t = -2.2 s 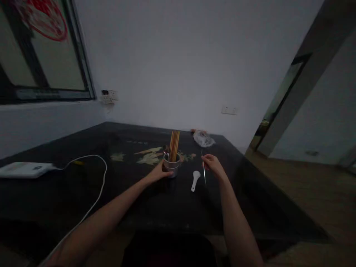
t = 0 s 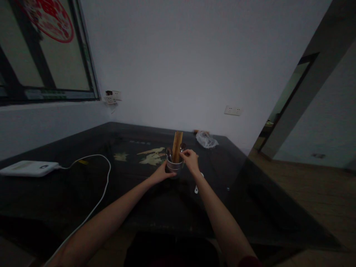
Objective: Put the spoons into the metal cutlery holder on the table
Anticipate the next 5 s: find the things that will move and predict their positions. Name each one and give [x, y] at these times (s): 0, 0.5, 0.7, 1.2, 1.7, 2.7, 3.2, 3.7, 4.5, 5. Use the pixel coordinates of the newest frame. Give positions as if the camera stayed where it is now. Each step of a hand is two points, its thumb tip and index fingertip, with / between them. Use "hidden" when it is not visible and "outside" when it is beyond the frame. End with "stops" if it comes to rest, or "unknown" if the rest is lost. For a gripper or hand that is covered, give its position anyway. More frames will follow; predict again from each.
white soup spoon: [197, 188] [197, 188] [197, 188] [197, 188] [197, 188] [197, 188] [197, 188] [197, 188] [197, 188] [203, 183]
left hand: [176, 174]/[174, 160] [176, 174]/[174, 160] [176, 174]/[173, 160] [176, 174]/[173, 160] [176, 174]/[173, 159] [175, 170]/[173, 158] [166, 175]/[165, 169] [188, 196]/[189, 196] [200, 172]/[194, 175] [206, 177]/[199, 172]
right hand: [180, 153]/[182, 156] [181, 153]/[182, 156] [181, 153]/[182, 156] [184, 153]/[182, 155] [185, 152]/[183, 156] [202, 167]/[200, 172] [202, 167]/[201, 172] [205, 166]/[203, 171] [206, 171]/[206, 177] [209, 172]/[209, 177]

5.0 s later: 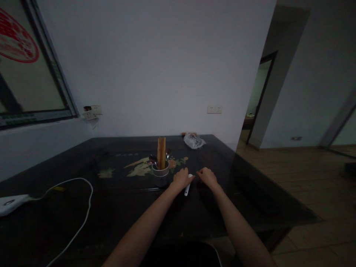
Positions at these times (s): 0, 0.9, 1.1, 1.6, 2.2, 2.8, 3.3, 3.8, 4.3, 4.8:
white soup spoon: [189, 185] [192, 180] [189, 182] [154, 157] [155, 158] [162, 164] [161, 166] [163, 167] stops
left hand: [194, 178]/[188, 174] [188, 178]/[189, 180] [190, 178]/[190, 180] [156, 152]/[156, 151] [155, 155]/[155, 153] [160, 159]/[161, 159] [160, 161]/[159, 163] [161, 163]/[158, 166] [160, 163]/[160, 161] [146, 159]/[146, 156]
right hand: [197, 172]/[198, 177] [198, 172]/[199, 176] [198, 171]/[199, 174] [185, 172]/[184, 176] [162, 185]/[165, 166] [159, 183]/[165, 167] stops

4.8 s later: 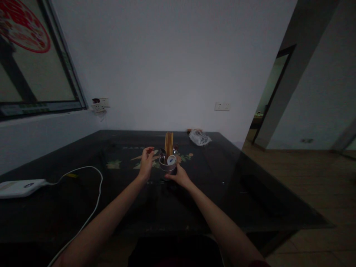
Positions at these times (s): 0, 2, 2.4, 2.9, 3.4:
metal spoon: [175, 151] [213, 150] [218, 150] stops
white soup spoon: [171, 161] [211, 160] [215, 160] stops
metal cutlery holder with chopsticks: [169, 169] [207, 169] [211, 169] stops
left hand: [153, 153]/[153, 150] [200, 165]/[202, 162] [204, 169]/[204, 162] [206, 173]/[205, 162] [208, 175]/[205, 161]
right hand: [165, 177]/[171, 163] [206, 175]/[207, 165] [209, 174]/[210, 164] stops

